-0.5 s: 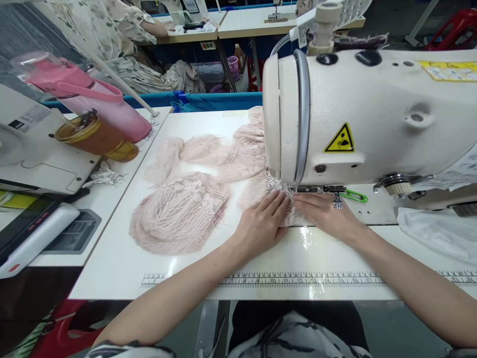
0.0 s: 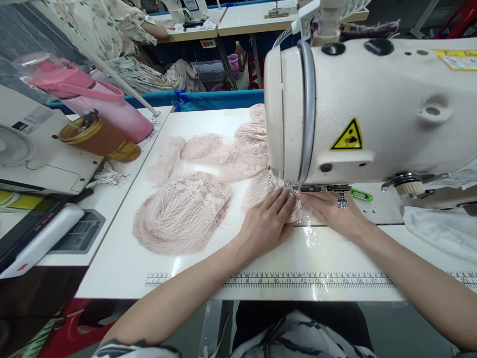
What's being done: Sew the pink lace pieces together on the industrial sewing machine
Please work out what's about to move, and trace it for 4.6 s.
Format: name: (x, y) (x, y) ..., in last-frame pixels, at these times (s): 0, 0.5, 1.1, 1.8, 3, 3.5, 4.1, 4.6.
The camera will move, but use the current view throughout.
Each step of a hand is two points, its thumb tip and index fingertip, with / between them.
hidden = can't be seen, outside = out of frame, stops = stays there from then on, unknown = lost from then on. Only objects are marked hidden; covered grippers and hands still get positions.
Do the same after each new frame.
pink lace piece: (273, 190) (272, 190) (270, 187) (270, 184) (270, 184) stops
left hand: (288, 217)/(293, 198) (289, 218)/(298, 204) (282, 214)/(292, 205) (284, 209)/(291, 201) (288, 213)/(293, 198) (289, 211)/(295, 197) (285, 211)/(292, 206) (279, 210)/(289, 200)
right hand: (310, 200)/(297, 198) (309, 201)/(298, 197) (299, 213)/(288, 215) (297, 216)/(283, 218) (305, 204)/(302, 207) (306, 201)/(304, 201) (309, 200)/(301, 201) (305, 205)/(293, 208)

